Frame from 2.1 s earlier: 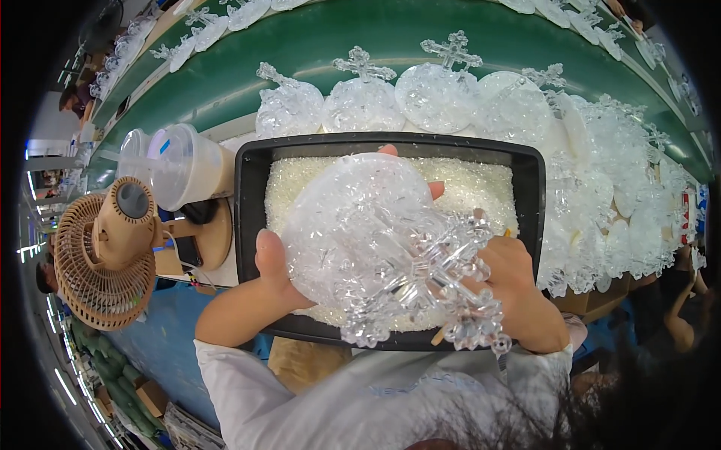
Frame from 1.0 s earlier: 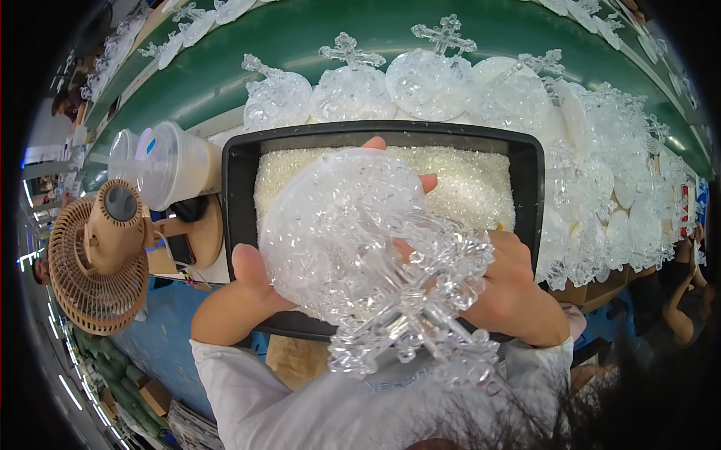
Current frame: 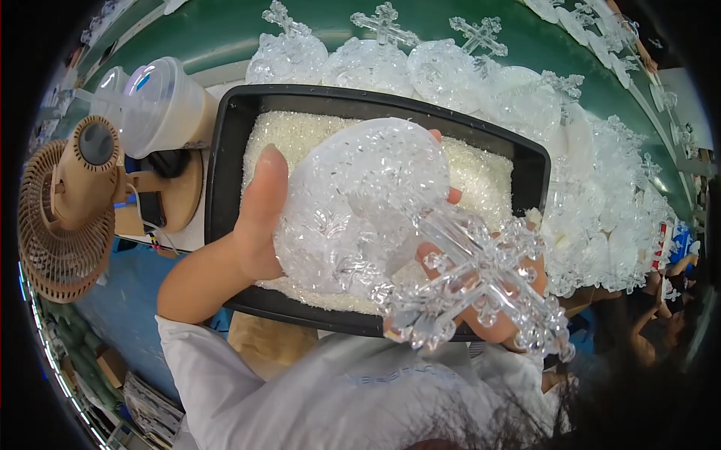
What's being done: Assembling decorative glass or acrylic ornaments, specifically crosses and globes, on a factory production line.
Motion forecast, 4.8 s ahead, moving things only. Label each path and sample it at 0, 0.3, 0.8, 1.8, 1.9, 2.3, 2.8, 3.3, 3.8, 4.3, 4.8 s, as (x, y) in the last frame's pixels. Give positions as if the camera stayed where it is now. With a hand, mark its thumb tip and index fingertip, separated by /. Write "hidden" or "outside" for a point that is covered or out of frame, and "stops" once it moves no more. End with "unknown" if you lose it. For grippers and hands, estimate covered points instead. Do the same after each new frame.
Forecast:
clear cross ornament on round white base: (394, 225) (391, 223) (395, 223) (393, 207) (388, 208) (388, 208) (389, 209) (366, 193) (371, 204) (361, 201) (359, 202)
small wooden-handled brush: (530, 222) hidden hidden (504, 287) (472, 277) (435, 240) (476, 245) (520, 250) (452, 339) (513, 346) (467, 359)
left hand: (220, 123)/(425, 144) (230, 124)/(424, 148) (280, 116)/(433, 152) (233, 117)/(414, 133) (228, 128)/(408, 129) unknown
right hand: (446, 289)/(442, 265) (436, 274)/(434, 253) (446, 289)/(437, 263) (529, 404)/(512, 316) (506, 397)/(494, 313) (451, 385)/(470, 312) (473, 385)/(476, 308) (494, 328)/(499, 303) (423, 276)/(436, 243) (455, 270)/(472, 254) (423, 293)/(444, 267)

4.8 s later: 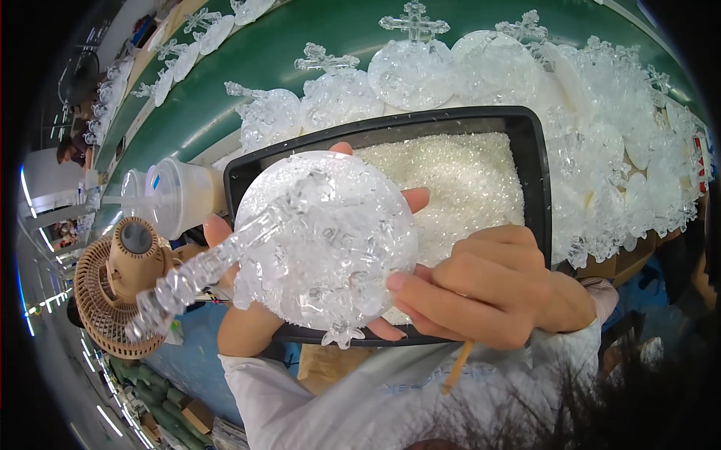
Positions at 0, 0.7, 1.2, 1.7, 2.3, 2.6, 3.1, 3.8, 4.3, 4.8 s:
clear cross ornament on round white base: (310, 242) (310, 244) (343, 265) (360, 261) (346, 260) (354, 262) (355, 252) (342, 244) (351, 258) (361, 258)
small wooden-handled brush: (462, 360) (455, 360) (520, 229) (441, 352) (443, 342) (453, 341) hidden hidden hidden hidden
left hand: (244, 196)/(353, 144) (260, 181)/(349, 145) (192, 247)/(347, 150) (205, 246)/(371, 153) (204, 256)/(366, 158) (215, 255)/(372, 159) (239, 255)/(371, 160) (229, 258)/(353, 148) (221, 289)/(350, 152) (224, 282)/(361, 154)
right hand: (411, 301)/(416, 275) (425, 301)/(417, 283) (436, 283)/(412, 277) (437, 283)/(421, 285) (436, 295)/(429, 287) (443, 299)/(433, 279) (448, 291)/(434, 271) (452, 284)/(436, 265) (422, 289)/(413, 263) (440, 288)/(426, 260)

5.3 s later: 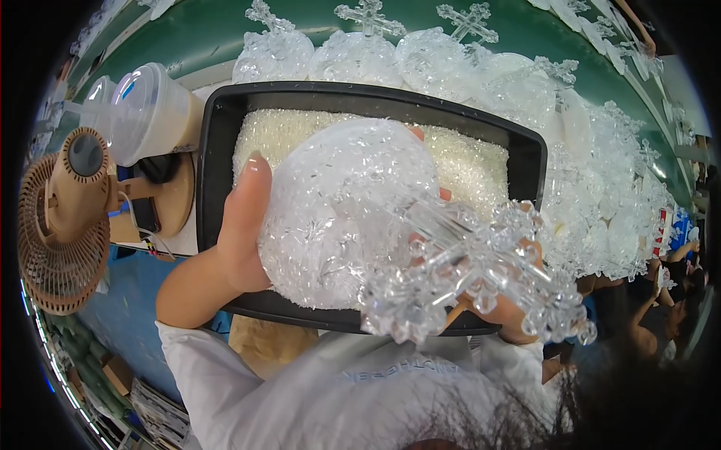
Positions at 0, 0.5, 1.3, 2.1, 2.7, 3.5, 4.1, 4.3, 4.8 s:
clear cross ornament on round white base: (383, 227) (379, 223) (380, 225) (387, 221) (384, 218) (380, 226) (364, 219) (364, 216) (361, 227)
small wooden-handled brush: (453, 316) (463, 345) (462, 318) (427, 288) (446, 299) (431, 313) (418, 314) (415, 315) (439, 300)
left hand: (246, 117)/(409, 142) (249, 131)/(399, 132) (275, 147)/(410, 161) (342, 143)/(421, 159) (326, 128)/(421, 202) (216, 130)/(389, 143) (231, 134)/(367, 131) (225, 136)/(369, 127) (195, 157)/(393, 135)
right hand: (438, 274)/(441, 262) (446, 279)/(447, 243) (453, 259)/(449, 233) (453, 265)/(434, 239) (449, 255)/(439, 229) (421, 274)/(433, 266) (412, 278)/(410, 241) (411, 278)/(411, 243) (415, 283)/(422, 252)

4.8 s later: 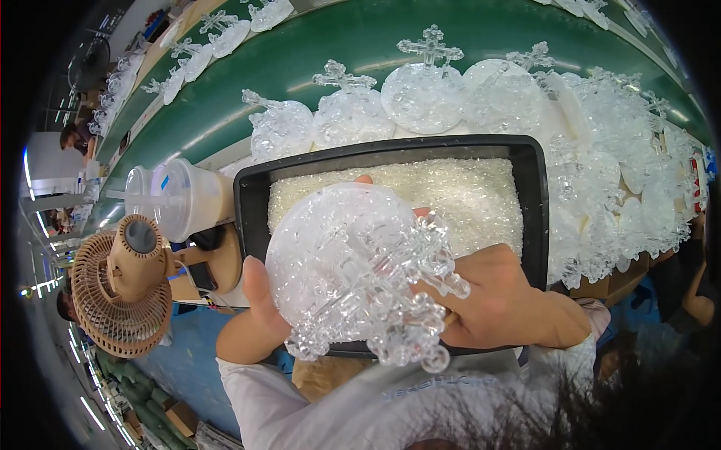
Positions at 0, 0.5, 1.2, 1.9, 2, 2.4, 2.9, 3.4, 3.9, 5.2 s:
clear cross ornament on round white base: (355, 272) (353, 268) (359, 274) (347, 271) (349, 273) (352, 269) (361, 292) (362, 293) (363, 295) (366, 273)
small wooden-handled brush: (447, 322) (440, 316) (441, 329) (537, 315) (559, 347) (516, 271) (423, 353) (429, 345) (425, 345) (400, 333)
left hand: (222, 245)/(378, 186) (248, 252)/(357, 179) (232, 256)/(377, 179) (236, 244)/(373, 191) (231, 245)/(369, 178) (235, 249)/(374, 171) (211, 285)/(369, 178) unknown
right hand: (426, 309)/(423, 282) (429, 298)/(399, 269) (425, 295)/(415, 283) (470, 291)/(478, 266) (502, 312)/(490, 284) (505, 352)/(505, 342) (438, 308)/(435, 294) (433, 305)/(430, 293) (429, 301)/(433, 288) (424, 296)/(389, 256)

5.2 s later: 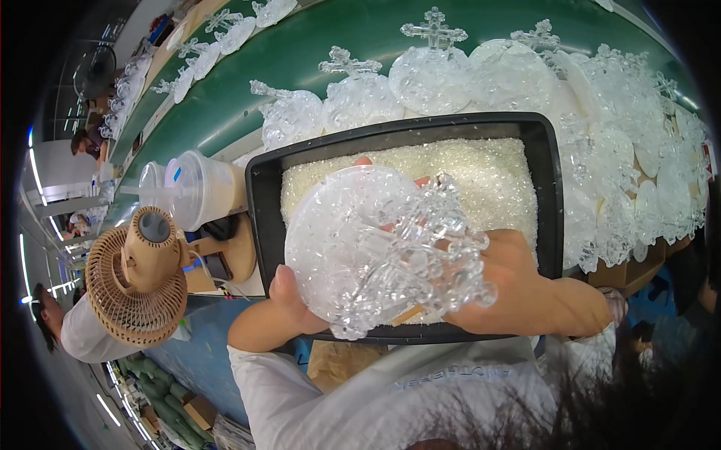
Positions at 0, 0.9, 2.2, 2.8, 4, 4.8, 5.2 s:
clear cross ornament on round white base: (374, 250) hidden hidden (361, 280) (351, 250) (352, 255) (355, 260)
small wooden-handled brush: (410, 314) hidden (437, 333) (427, 332) (465, 313) (472, 313) (488, 316)
right hand: (435, 277)/(398, 234) (444, 282)/(423, 261) (435, 293)/(446, 282) (428, 284)/(441, 276) (442, 274)/(442, 251) (438, 286)/(440, 265) (443, 286)/(447, 269)

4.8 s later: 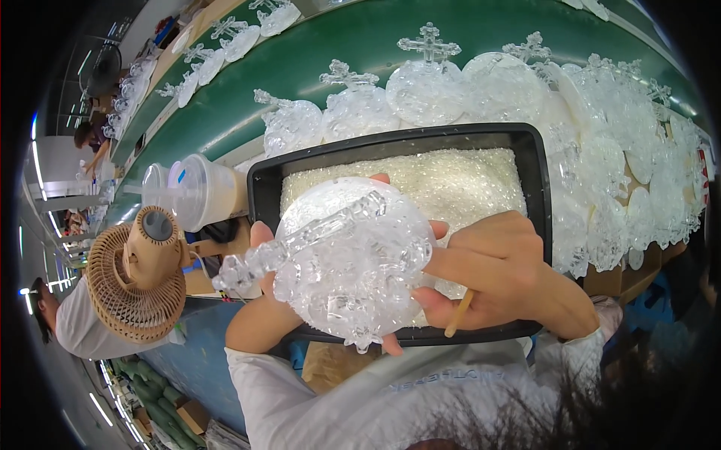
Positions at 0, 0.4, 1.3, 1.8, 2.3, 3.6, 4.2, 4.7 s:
clear cross ornament on round white base: (347, 256) (350, 260) (349, 260) (358, 267) (359, 272) (347, 300) (351, 303) (352, 304)
small wooden-handled brush: (461, 310) (476, 313) (485, 322) (515, 232) (515, 239) (477, 276) stops
left hand: (249, 207)/(389, 183) (252, 206)/(388, 184) (231, 221)/(380, 176) (253, 260)/(371, 175) (247, 269)/(369, 178) (212, 289)/(357, 227) (245, 275)/(374, 230) (242, 278)/(367, 230)

